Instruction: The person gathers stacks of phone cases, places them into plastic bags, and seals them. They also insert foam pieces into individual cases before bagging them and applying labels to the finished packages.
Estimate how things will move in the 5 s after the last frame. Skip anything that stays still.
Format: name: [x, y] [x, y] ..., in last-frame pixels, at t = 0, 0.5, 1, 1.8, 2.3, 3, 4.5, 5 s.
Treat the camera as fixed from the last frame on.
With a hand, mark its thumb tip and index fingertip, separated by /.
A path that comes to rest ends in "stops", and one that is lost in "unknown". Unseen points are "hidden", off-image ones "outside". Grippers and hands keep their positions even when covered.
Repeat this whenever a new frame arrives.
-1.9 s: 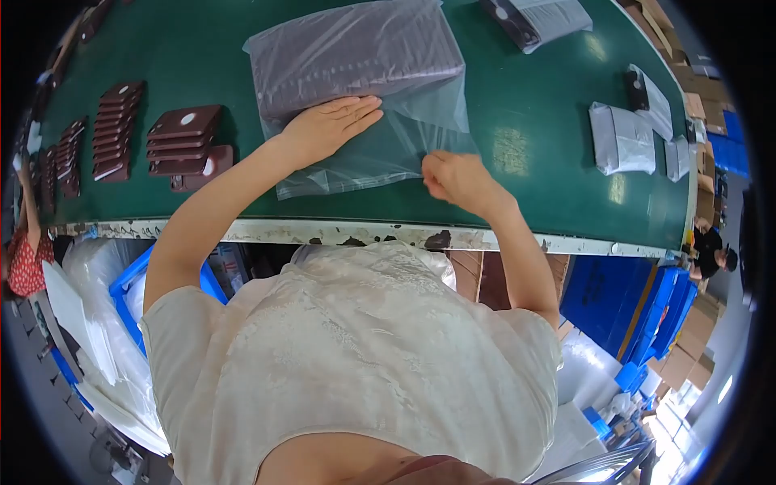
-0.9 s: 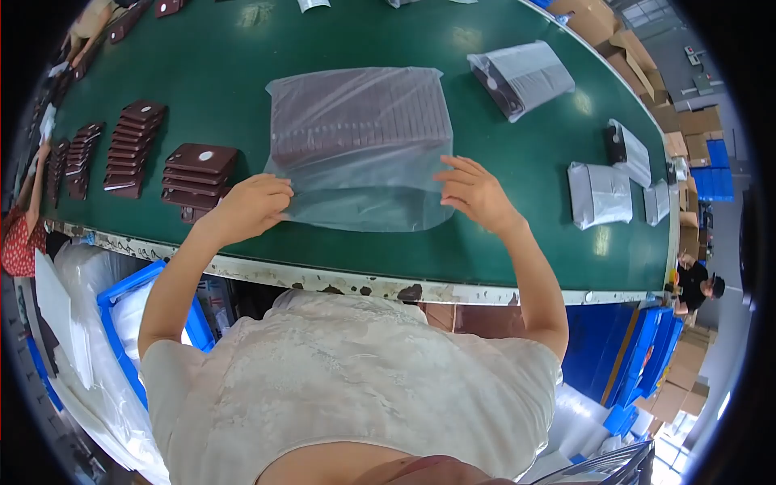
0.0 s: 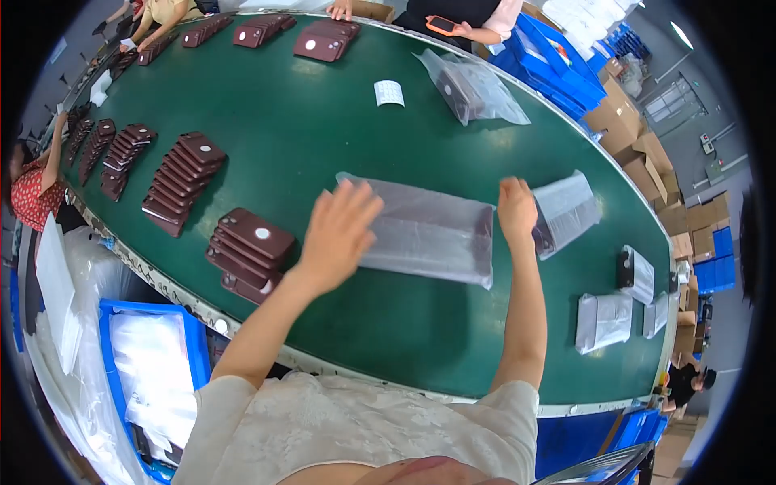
clear bag filled with phone cases: [418, 230] [395, 210] [385, 236] [385, 236] [410, 226] [483, 235] stops
white label sheet: [388, 93] [381, 87] [340, 195] [318, 137] [325, 139] stops
small stack of maroon phone cases: [250, 252] [250, 252] [250, 252] [250, 252] [250, 252] [255, 241] [373, 217] [316, 251]
clear plastic bag: hidden hidden hidden hidden hidden hidden [146, 365] [130, 356]
left hand: [369, 235]/[375, 203] [378, 257]/[381, 218] [315, 200]/[316, 184] [278, 143]/[263, 129] [227, 304]/[239, 299] [211, 226]/[211, 211] [158, 360]/[154, 360] [92, 303]/[100, 311]
right hand: [499, 187]/[499, 188] [384, 93]/[398, 93] [335, 201]/[332, 196] [374, 276]/[376, 275] [405, 270]/[417, 273] [271, 267]/[272, 219] [367, 229]/[393, 221] [324, 271]/[339, 247]

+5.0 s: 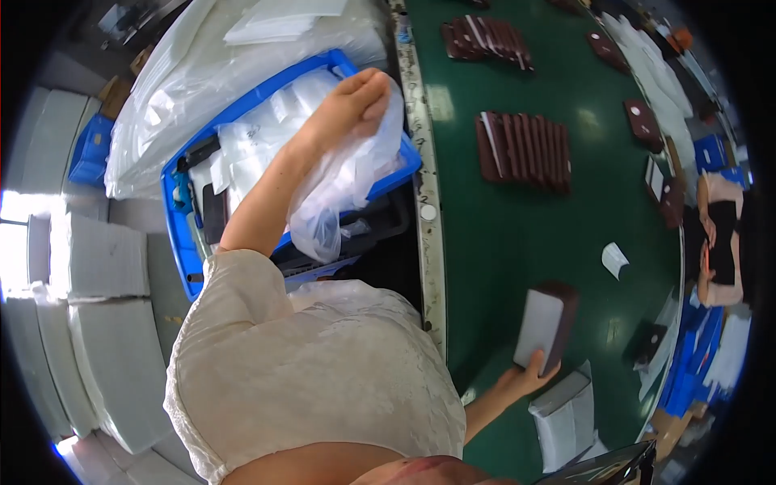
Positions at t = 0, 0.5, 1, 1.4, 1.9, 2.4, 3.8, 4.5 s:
small stack of maroon phone cases: [546, 327] [530, 346] [549, 293] [578, 297] [570, 289] [564, 282] [579, 303] [579, 303]
clear plastic bag: [346, 170] [553, 261] [561, 315] [540, 304] [522, 293] [515, 274] [530, 298] [530, 298]
stack of maroon phone cases: [524, 150] [524, 150] [524, 150] [524, 150] [524, 150] [524, 150] [551, 166] [541, 134]
left hand: [386, 77]/[383, 97] [610, 258]/[600, 273] [543, 324]/[569, 316] [504, 280]/[510, 274] [492, 245]/[485, 233] [474, 212]/[485, 201] [544, 148]/[526, 135] [526, 146]/[511, 108]
right hand: [538, 350]/[554, 346] [523, 365]/[552, 377] [551, 314]/[568, 329] [576, 312]/[590, 334] [564, 306]/[579, 325] [557, 298]/[574, 323] [558, 161]/[572, 168] [532, 156]/[560, 156]

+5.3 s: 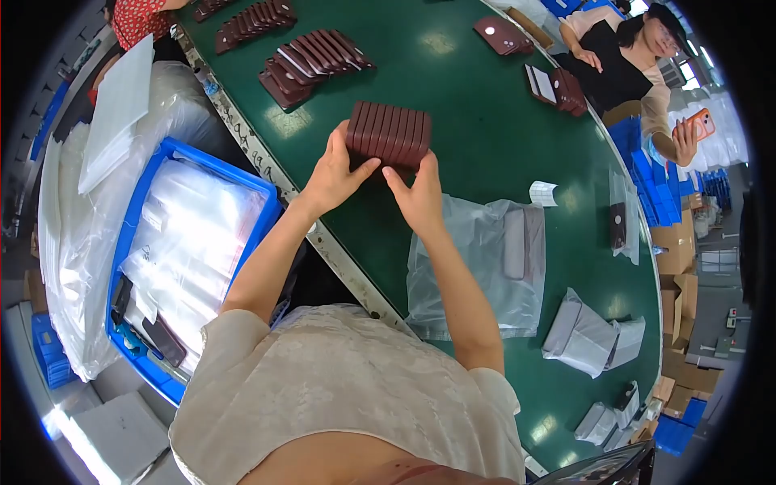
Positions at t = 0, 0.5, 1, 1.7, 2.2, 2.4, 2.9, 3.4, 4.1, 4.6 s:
clear plastic bag: [479, 267] [479, 267] [479, 267] [497, 274] [508, 279] [494, 269] [480, 256] [419, 185] [407, 172] [407, 172]
stack of maroon phone cases: [388, 136] [376, 161] [480, 177] [507, 360] [528, 262] [531, 252] [516, 237] [440, 161] [435, 148] [435, 148]
left hand: [380, 163]/[351, 119] [379, 152]/[347, 158] [401, 152]/[401, 148] [502, 307]/[498, 302] [508, 321]/[512, 315] [461, 275]/[454, 265] [424, 226]/[422, 229] [373, 138]/[376, 109] [317, 131]/[311, 107] [304, 83]/[292, 85]
right hand: [387, 167]/[414, 146] [359, 185]/[403, 146] [485, 183]/[495, 138] [494, 379]/[526, 334] [491, 259]/[528, 235] [495, 255]/[533, 234] [471, 246]/[481, 224] [392, 163]/[399, 139] [383, 128]/[383, 98] [347, 64]/[366, 62]

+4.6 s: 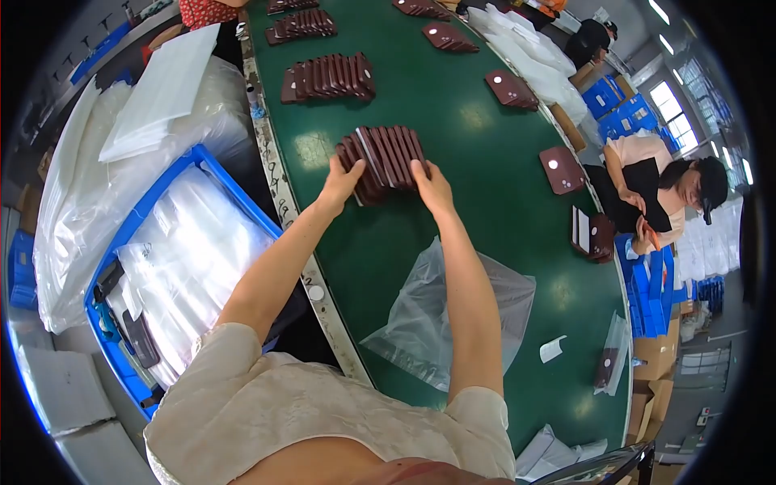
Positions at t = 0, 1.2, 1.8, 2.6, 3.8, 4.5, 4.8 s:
stack of maroon phone cases: [381, 161] [378, 240] [396, 222] [420, 247] [467, 407] [411, 282] [412, 284]
left hand: [364, 163]/[349, 156] [377, 224]/[352, 204] [373, 246]/[367, 213] [380, 260]/[387, 225] [435, 383]/[445, 366] [406, 289]/[386, 251] [408, 290]/[387, 251]
right hand: [415, 160]/[430, 160] [395, 236]/[418, 225] [386, 255]/[422, 234] [473, 249]/[458, 240] [442, 421]/[503, 408] [419, 302]/[439, 288] [419, 302]/[440, 290]

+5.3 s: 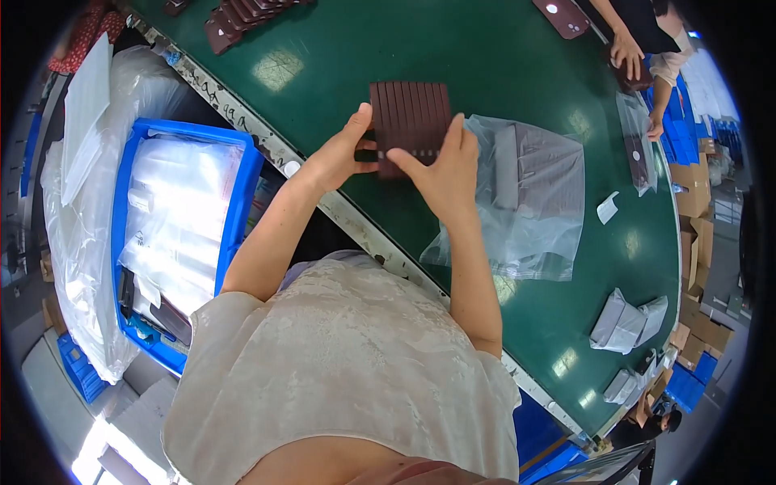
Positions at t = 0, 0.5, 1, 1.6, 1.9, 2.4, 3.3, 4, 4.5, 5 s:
clear plastic bag: [519, 198] [519, 198] [541, 208] [540, 209] [534, 201] [535, 202] [528, 193] [502, 156] [483, 157] [518, 123]
stack of maroon phone cases: [531, 169] [531, 169] [531, 169] [531, 169] [531, 169] [531, 169] [531, 169] [531, 169] [531, 169] [539, 129]
stack of maroon phone cases: [410, 126] [515, 232] [511, 285] [510, 267] [511, 261] [513, 249] [501, 196] [471, 144] [445, 131] [468, 95]
left hand: [373, 107]/[384, 115] [454, 230]/[449, 198] [496, 230]/[489, 223] [486, 245]/[488, 245] [464, 237]/[466, 235] [462, 245]/[462, 239] [456, 243]/[454, 243] [432, 221]/[431, 222] [392, 204]/[393, 203] [415, 45]/[432, 27]
right hand: [401, 154]/[454, 113] [511, 272]/[557, 204] [499, 322]/[536, 261] [485, 284]/[538, 251] [483, 274]/[538, 247] [483, 262]/[538, 237] [461, 227]/[532, 225] [435, 186]/[522, 175] [482, 215]/[534, 201] [635, 163]/[630, 152]

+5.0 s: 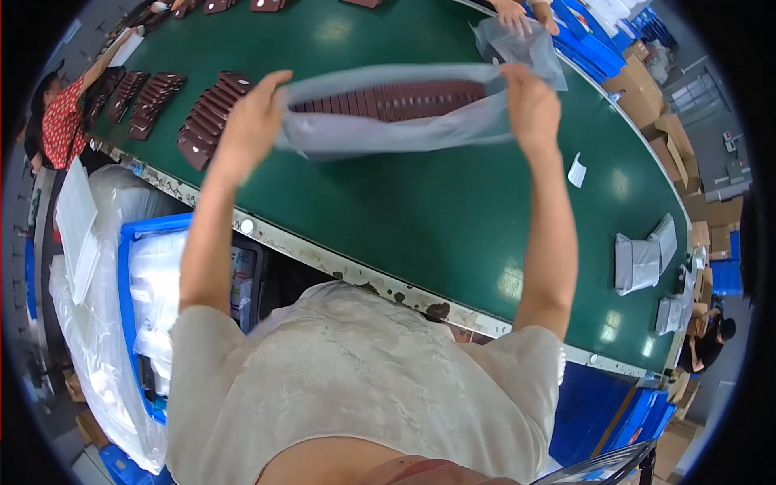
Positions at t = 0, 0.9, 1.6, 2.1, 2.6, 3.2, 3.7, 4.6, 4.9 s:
white label sheet: [577, 172] [577, 172] [577, 172] [577, 172] [577, 172] [577, 172] [550, 113] [360, 131] [319, 26]
clear plastic bag: [394, 109] [395, 132] [402, 137] [406, 134] [411, 116] [403, 107] [418, 108] stops
stack of maroon phone cases: [406, 102] [402, 104] [421, 106] [429, 101] [437, 97] hidden hidden hidden hidden
stack of maroon phone cases: [333, 107] [351, 109] [367, 102] [368, 103] [378, 98] hidden hidden hidden hidden
small white sticker: hidden hidden hidden hidden hidden hidden hidden [368, 131] [447, 141]
left hand: [277, 91]/[287, 74] [312, 169]/[332, 149] [383, 134]/[410, 123] [330, 164]/[347, 161] [341, 157]/[329, 154] [330, 104]/[331, 91] [420, 101]/[429, 90] [360, 143]/[364, 143] [314, 59]/[304, 50]
right hand: [513, 77]/[506, 73] [465, 172]/[464, 166] [436, 209]/[441, 205] [541, 357]/[541, 365] [485, 150]/[486, 141] [531, 132]/[540, 126] [533, 143]/[545, 133] [375, 137]/[379, 131] [451, 142]/[445, 145]

